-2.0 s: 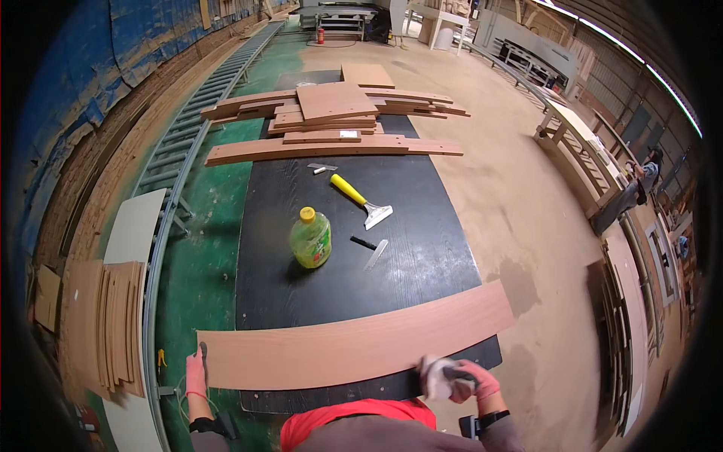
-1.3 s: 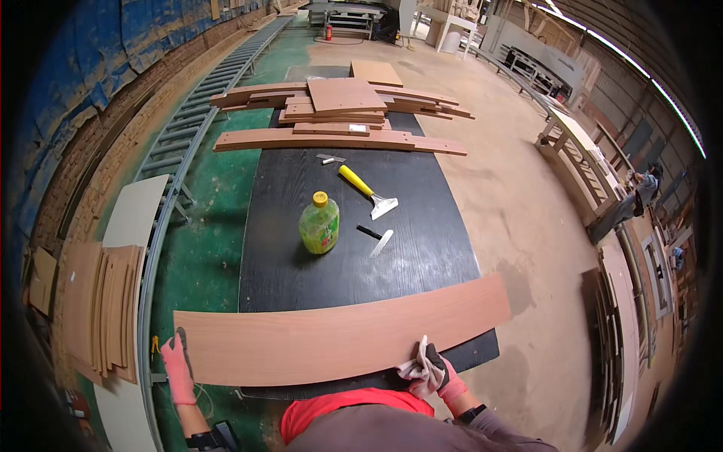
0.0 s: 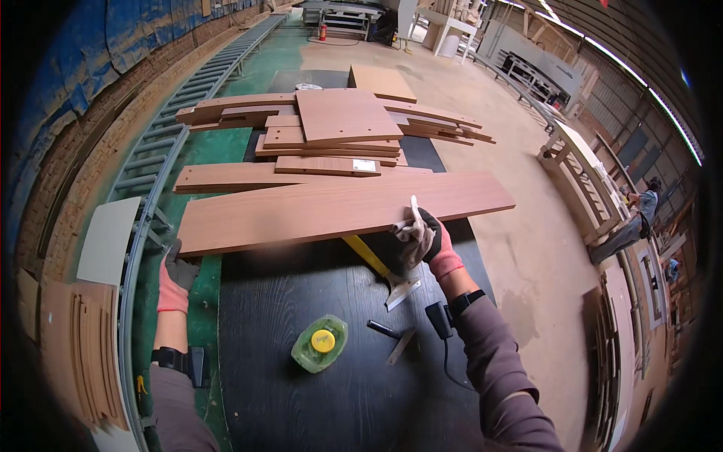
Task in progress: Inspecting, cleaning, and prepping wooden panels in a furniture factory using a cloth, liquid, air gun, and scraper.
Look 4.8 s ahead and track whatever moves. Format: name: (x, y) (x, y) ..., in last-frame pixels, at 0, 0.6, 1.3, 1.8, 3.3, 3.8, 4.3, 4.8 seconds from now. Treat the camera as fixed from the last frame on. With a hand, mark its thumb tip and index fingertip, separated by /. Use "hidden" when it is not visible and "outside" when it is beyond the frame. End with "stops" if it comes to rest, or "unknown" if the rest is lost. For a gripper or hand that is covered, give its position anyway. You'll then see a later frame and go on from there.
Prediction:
long narrow wooden board: (345, 208) (338, 165) (333, 125) (310, 120) (310, 120) (310, 120) (310, 120) hidden
whitish cleaning cloth: (413, 235) (406, 191) (362, 148) (419, 237) hidden (368, 352) (368, 352) hidden
left hand: (176, 241)/(183, 234) (177, 185)/(184, 182) (196, 148)/(207, 149) (228, 280)/(223, 248) outside outside unknown
right hand: (415, 223)/(408, 207) (393, 186)/(395, 172) (366, 130)/(363, 134) (451, 226)/(431, 219) (375, 303)/(344, 266) (190, 387)/(173, 357) outside outside/(208, 451)

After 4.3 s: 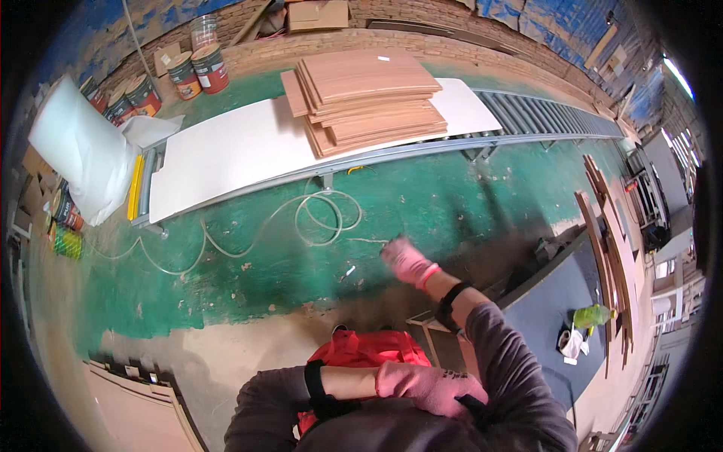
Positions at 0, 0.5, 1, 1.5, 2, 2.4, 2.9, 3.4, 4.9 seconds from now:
yellow air gun with clear hose: (355, 169) hidden hidden hidden (321, 182) (322, 180) hidden hidden (267, 264)
left hand: (465, 420)/(479, 411) (314, 269)/(309, 265) (288, 267)/(288, 266) (277, 263)/(278, 262) (278, 223)/(276, 228) (263, 223)/(266, 225) (286, 210)/(289, 212) (269, 242)/(273, 244) (286, 238)/(290, 239)
right hand: (395, 260)/(392, 257) (375, 258)/(374, 258) (352, 233)/(359, 228) (332, 249)/(342, 243) (289, 247)/(291, 247) (297, 236)/(294, 237) (326, 217)/(324, 216) (316, 222)/(313, 221) (317, 224)/(313, 223)

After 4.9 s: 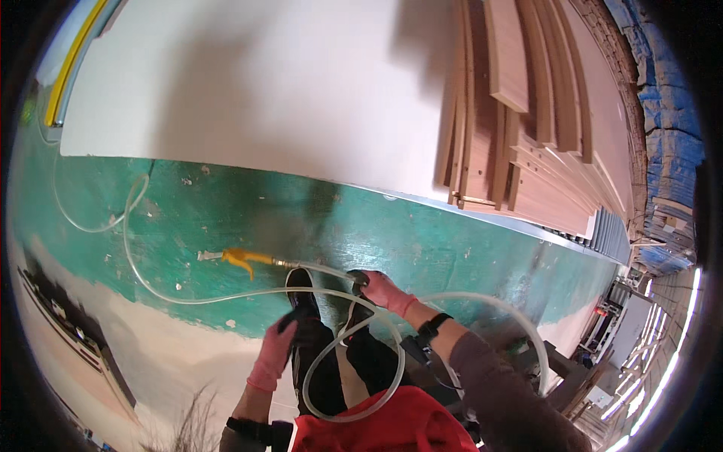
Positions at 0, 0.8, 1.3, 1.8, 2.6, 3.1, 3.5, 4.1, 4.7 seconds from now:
yellow air gun with clear hose: (241, 259) hidden (595, 248) (630, 191) (600, 75) (602, 90) (606, 86) (598, 71) (627, 274)
wide wooden panel with label: (608, 113) (608, 113) (608, 113) (614, 122) (593, 107) (588, 121) (586, 123) (584, 120) (598, 133)
right hand: (355, 284)/(349, 270) (451, 258)/(465, 197) (627, 293)/(601, 250) (635, 218)/(621, 211) (608, 91)/(600, 100) (609, 110)/(596, 109) (615, 105)/(593, 93) (605, 93)/(593, 93) (623, 281)/(617, 273)

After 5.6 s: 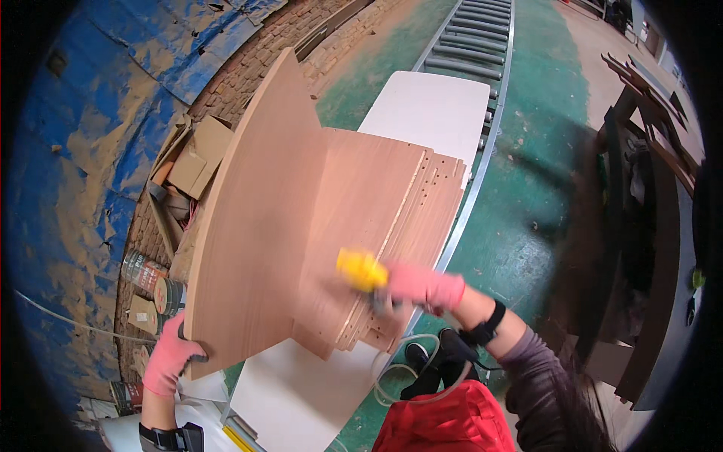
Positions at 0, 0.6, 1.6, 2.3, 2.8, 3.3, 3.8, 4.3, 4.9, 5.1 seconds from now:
yellow air gun with clear hose: (361, 269) (410, 260) (395, 284) (483, 332) (604, 431) outside outside (628, 414) hidden (617, 402)
wide wooden panel with label: (258, 220) (251, 257) (318, 284) (385, 291) (638, 326) hidden hidden hidden hidden hidden
left hand: (203, 354)/(200, 313) (195, 355)/(197, 359) (278, 361)/(295, 354) (321, 337)/(334, 331) (499, 339)/(499, 337) (604, 363)/(591, 373) (643, 347)/(640, 334) (622, 381)/(625, 363) (607, 377)/(607, 362) (511, 365)/(506, 359)
right hand: (381, 289)/(371, 288) (409, 271)/(418, 282) (402, 298)/(405, 296) (485, 358)/(490, 322) (587, 448)/(605, 427) outside outside (624, 413)/(625, 414) (629, 421)/(637, 412) (606, 417)/(610, 400)

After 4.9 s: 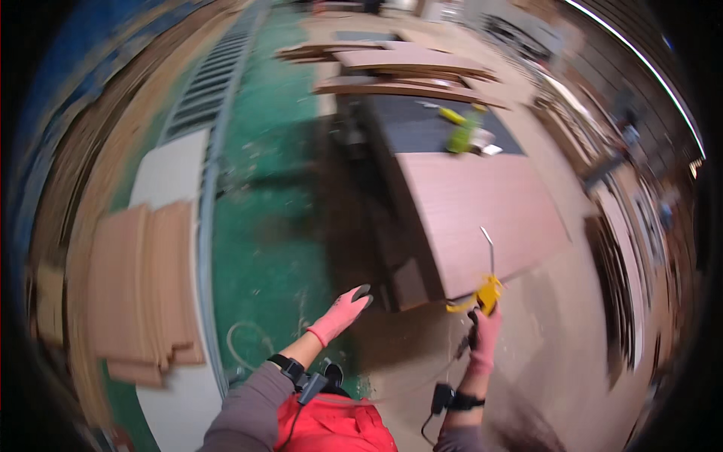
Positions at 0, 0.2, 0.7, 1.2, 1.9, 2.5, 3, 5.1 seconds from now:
yellow air gun with clear hose: (487, 294) (388, 313) (168, 301) (155, 272) (139, 297) (164, 227) (193, 302) (156, 306)
wide wooden panel with label: (119, 282) (119, 282) (57, 307) (61, 297) (54, 295) (63, 307) (38, 254) (48, 329)
left hand: (365, 300)/(362, 288) (262, 343)/(263, 341) (170, 352)/(153, 348) (160, 330)/(146, 318) (179, 352)/(169, 343) (192, 366)/(179, 358) (140, 367)/(119, 348) (121, 411)/(133, 408)
right hand: (472, 309)/(477, 294) (385, 334)/(380, 317) (165, 314)/(175, 316) (155, 280)/(159, 273) (141, 298)/(145, 290) (165, 241)/(171, 240) (195, 305)/(194, 304) (149, 313)/(167, 311)

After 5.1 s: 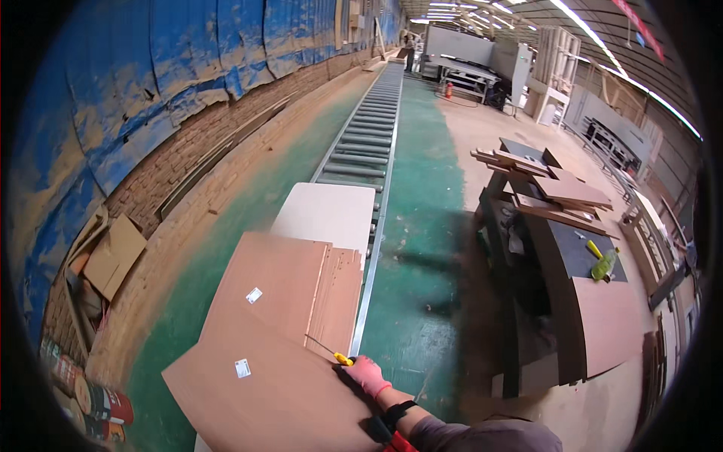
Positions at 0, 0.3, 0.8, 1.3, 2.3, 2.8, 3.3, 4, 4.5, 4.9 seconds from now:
yellow air gun with clear hose: (343, 359) (385, 358) (558, 378) (587, 441) (591, 409) (605, 378) (560, 369) (348, 288) (330, 317) (335, 334)
wide wooden panel with label: (265, 395) (298, 386) (506, 339) (602, 361) (612, 339) (615, 321) (604, 304) (604, 304) (604, 304) hidden
wide wooden panel with label: (265, 288) (265, 288) (265, 288) (265, 288) (265, 288) (265, 288) (265, 288) (266, 308) (267, 309) (277, 327)
left hand: outside outside/(272, 448) (366, 443)/(355, 427) (514, 387)/(508, 389) (562, 366)/(551, 354) (575, 335)/(564, 320) (418, 377)/(406, 376) (315, 388)/(286, 370) (306, 384)/(297, 375) (340, 392)/(326, 383)
right hand: (337, 366)/(351, 366) (381, 367)/(389, 362) (549, 380)/(549, 378) (584, 436)/(581, 439) (590, 400)/(588, 402) (600, 377)/(601, 377) (554, 375)/(548, 368) (347, 298)/(360, 293) (330, 323)/(339, 317) (335, 342)/(342, 333)

